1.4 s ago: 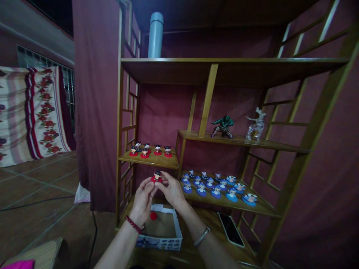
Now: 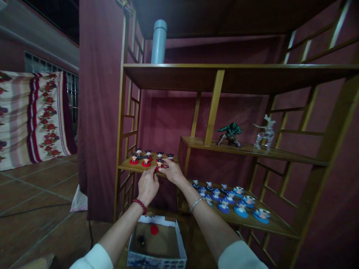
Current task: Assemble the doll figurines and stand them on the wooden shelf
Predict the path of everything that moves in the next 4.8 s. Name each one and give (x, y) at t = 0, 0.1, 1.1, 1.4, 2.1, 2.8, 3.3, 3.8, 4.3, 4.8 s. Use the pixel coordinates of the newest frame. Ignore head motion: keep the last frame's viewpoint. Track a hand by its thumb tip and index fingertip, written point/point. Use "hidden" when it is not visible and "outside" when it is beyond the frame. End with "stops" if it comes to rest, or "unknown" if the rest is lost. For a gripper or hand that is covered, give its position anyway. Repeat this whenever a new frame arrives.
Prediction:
right hand: (159, 170)/(159, 161) (159, 170)/(159, 160) (158, 167)/(158, 158) (158, 167)/(157, 161) (160, 166)/(157, 162) (161, 166)/(158, 163) (162, 167)/(157, 162) (165, 167)/(161, 161) stops

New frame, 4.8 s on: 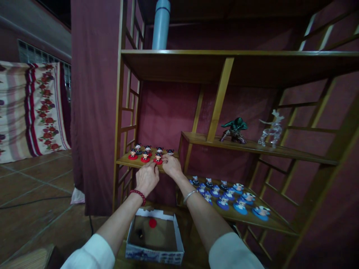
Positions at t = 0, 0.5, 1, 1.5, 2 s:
left hand: (157, 168)/(157, 164) (156, 168)/(157, 164) (155, 169)/(157, 164) (153, 182)/(156, 167) (153, 192)/(158, 179)
right hand: (165, 162)/(160, 158) (166, 162)/(160, 159) (166, 162)/(161, 158) (168, 166)/(164, 160) (163, 183)/(155, 179)

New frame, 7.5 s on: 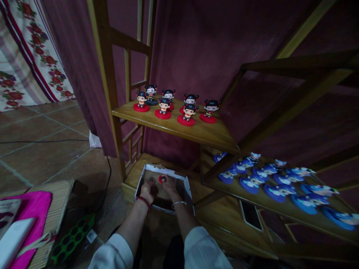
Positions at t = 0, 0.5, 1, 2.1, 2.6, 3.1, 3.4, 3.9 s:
round red figurine base: (160, 179) (158, 185) (159, 186) (160, 190) (153, 200) (152, 206) (153, 202) (154, 195)
small black-haired doll figure: (164, 179) (161, 180) (162, 181) (165, 184) (169, 199) (174, 206) (175, 202) (176, 195)
right hand: (164, 179)/(161, 177) (162, 181)/(159, 180) (163, 181)/(160, 179) (165, 185)/(163, 181) (168, 200)/(166, 196) (173, 206)/(171, 204) (174, 203)/(173, 199) (175, 195)/(172, 191)

